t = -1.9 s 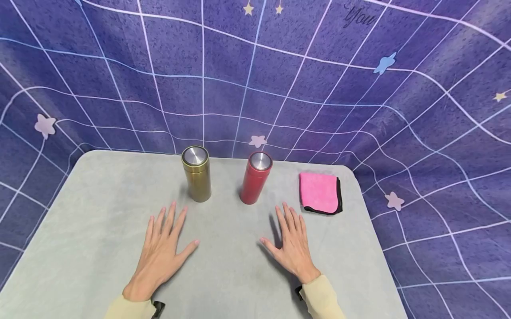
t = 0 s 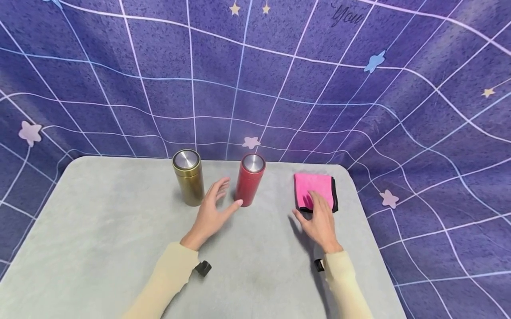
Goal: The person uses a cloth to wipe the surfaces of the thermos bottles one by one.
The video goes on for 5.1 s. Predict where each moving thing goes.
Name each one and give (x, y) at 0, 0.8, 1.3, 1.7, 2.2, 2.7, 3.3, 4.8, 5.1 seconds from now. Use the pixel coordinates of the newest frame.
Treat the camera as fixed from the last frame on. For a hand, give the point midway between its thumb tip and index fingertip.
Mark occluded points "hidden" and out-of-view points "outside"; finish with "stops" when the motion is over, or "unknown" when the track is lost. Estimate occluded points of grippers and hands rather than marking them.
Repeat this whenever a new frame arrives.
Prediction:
pink cloth with black edging: (315, 191) (315, 191) (316, 190) (316, 190) (315, 184) (309, 187) (301, 190) (278, 190) (278, 193)
left hand: (229, 189) (243, 167) (246, 165) stops
right hand: (296, 201) (300, 200) (301, 195) (300, 196) (308, 190) (307, 192) (300, 187) (271, 188) (270, 189)

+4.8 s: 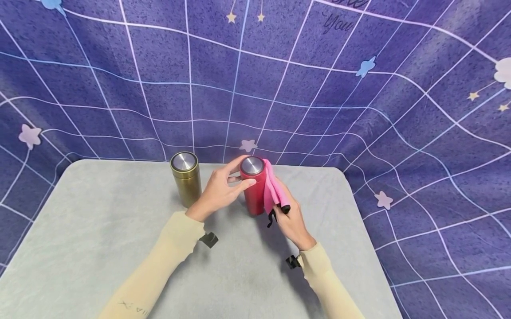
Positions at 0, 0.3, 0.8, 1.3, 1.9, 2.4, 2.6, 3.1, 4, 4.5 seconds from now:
pink cloth with black edging: (274, 191) (274, 193) (274, 197) (275, 199) (277, 194) (277, 187) (276, 187) (275, 190) (269, 199) (267, 202)
right hand: (268, 189) (267, 190) (268, 193) (267, 194) (267, 185) (270, 181) (271, 184) (269, 193) (259, 207) (252, 213)

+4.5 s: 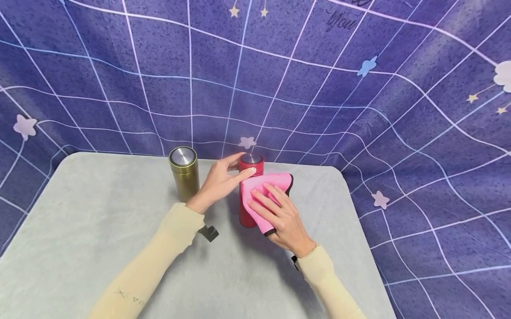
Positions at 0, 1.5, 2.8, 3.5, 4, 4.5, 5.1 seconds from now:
red thermos bottle: (250, 190) (247, 185) (248, 180) (247, 180) (245, 175) (249, 180) (251, 190)
pink cloth with black edging: (266, 199) (255, 226) (256, 211) (256, 210) (254, 206) (256, 199) (260, 191)
left hand: (245, 162) (242, 157) (242, 153) (241, 154) (236, 149) (242, 157) (242, 161)
right hand: (250, 209) (239, 239) (240, 221) (239, 219) (241, 217) (243, 209) (254, 199)

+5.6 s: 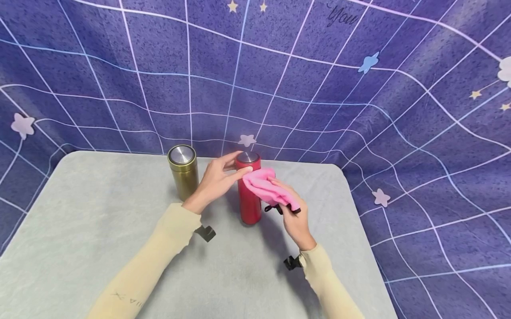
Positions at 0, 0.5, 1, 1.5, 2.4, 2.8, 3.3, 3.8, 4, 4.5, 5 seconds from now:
red thermos bottle: (250, 190) (252, 189) (252, 189) (253, 192) (255, 196) (256, 196) (258, 192) (259, 198) (258, 198) (252, 197) (251, 196)
pink cloth with black edging: (269, 189) (281, 183) (279, 176) (277, 177) (275, 187) (273, 191) (270, 202) (273, 200) (274, 196) (275, 195) (282, 198)
left hand: (241, 160) (244, 162) (247, 165) (249, 168) (253, 172) (254, 170) (254, 165) (257, 171) (256, 173) (252, 173) (250, 170)
right hand: (268, 192) (279, 181) (277, 169) (271, 165) (265, 178) (264, 183) (260, 189) (264, 187) (266, 184) (268, 182) (281, 190)

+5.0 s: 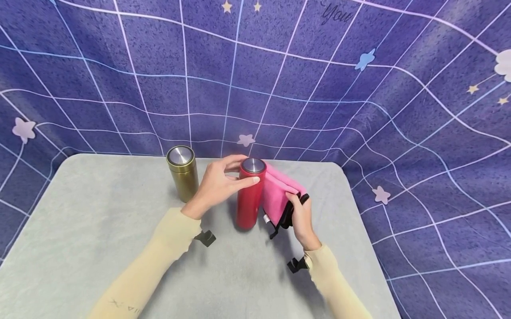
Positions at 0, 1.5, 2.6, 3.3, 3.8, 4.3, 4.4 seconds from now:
red thermos bottle: (250, 195) (248, 176) (249, 171) (249, 182) stops
pink cloth with black edging: (281, 197) (254, 201) (247, 200) (246, 212) (245, 221) stops
left hand: (248, 170) (244, 165) (244, 166) (243, 165) (241, 161) stops
right hand: (280, 189) (238, 211) (222, 218) (225, 231) (225, 241) (225, 246) (226, 246)

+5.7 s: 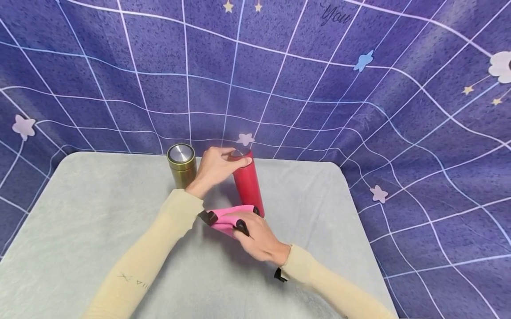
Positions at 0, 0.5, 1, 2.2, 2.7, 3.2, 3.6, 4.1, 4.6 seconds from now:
red thermos bottle: (248, 185) (246, 185) (246, 185) (251, 193) stops
pink cloth with black edging: (231, 219) (244, 226) (273, 225) (280, 175) (269, 173) stops
left hand: (238, 155) (237, 156) (238, 160) (246, 171) (247, 174) (246, 191) (246, 194) (249, 195) (252, 193)
right hand: (221, 225) (244, 214) (279, 211) (283, 162) (265, 166) (263, 168) (264, 168) (263, 169) (267, 173)

